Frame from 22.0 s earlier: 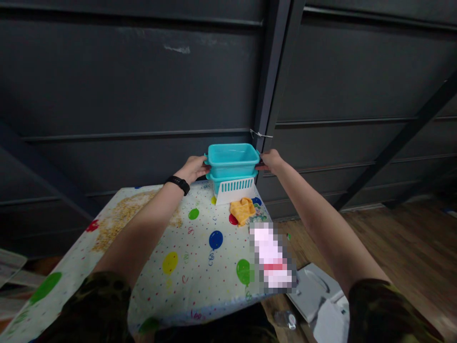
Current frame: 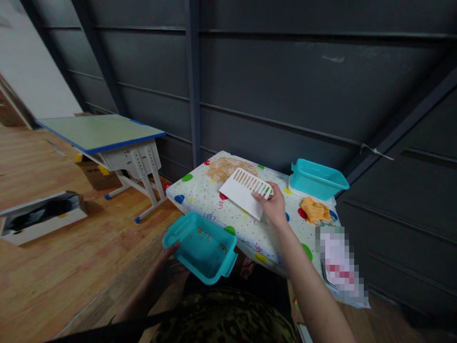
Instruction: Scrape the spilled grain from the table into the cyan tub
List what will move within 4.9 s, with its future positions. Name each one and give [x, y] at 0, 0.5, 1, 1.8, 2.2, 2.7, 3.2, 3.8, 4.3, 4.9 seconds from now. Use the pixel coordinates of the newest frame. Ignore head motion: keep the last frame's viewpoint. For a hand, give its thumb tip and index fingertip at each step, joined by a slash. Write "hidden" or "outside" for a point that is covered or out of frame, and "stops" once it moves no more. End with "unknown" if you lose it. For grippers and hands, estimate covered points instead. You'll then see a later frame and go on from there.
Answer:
cyan plastic tub: hidden hidden hidden [201, 249] [201, 248] [198, 246] stops
white slotted plastic scraper: [246, 191] [244, 188] [245, 187] [239, 189] [237, 190] [232, 194] [229, 194] [221, 202] [225, 199] [234, 194]
right hand: [253, 193]/[261, 186] [252, 188]/[259, 181] [252, 188]/[259, 181] [244, 190]/[253, 183] [242, 192]/[251, 185] [240, 195]/[248, 188] [237, 194]/[245, 188] [228, 204]/[238, 196] [232, 200]/[242, 194] [243, 195]/[249, 189]

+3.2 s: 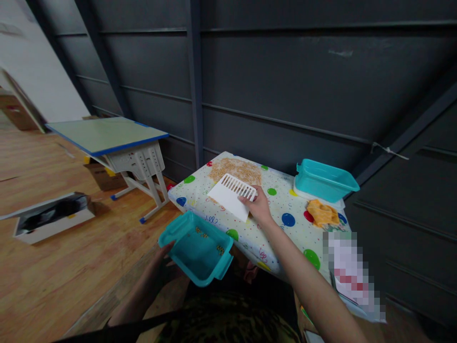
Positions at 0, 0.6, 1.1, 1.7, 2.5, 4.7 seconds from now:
white slotted plastic scraper: [232, 196] [223, 205] [227, 202] [236, 196] [251, 171] [250, 177]
right hand: [240, 197]/[248, 190] [230, 207]/[240, 198] [235, 203]/[245, 197] [246, 197]/[253, 191] [258, 174]/[263, 172] [254, 184]/[255, 188]

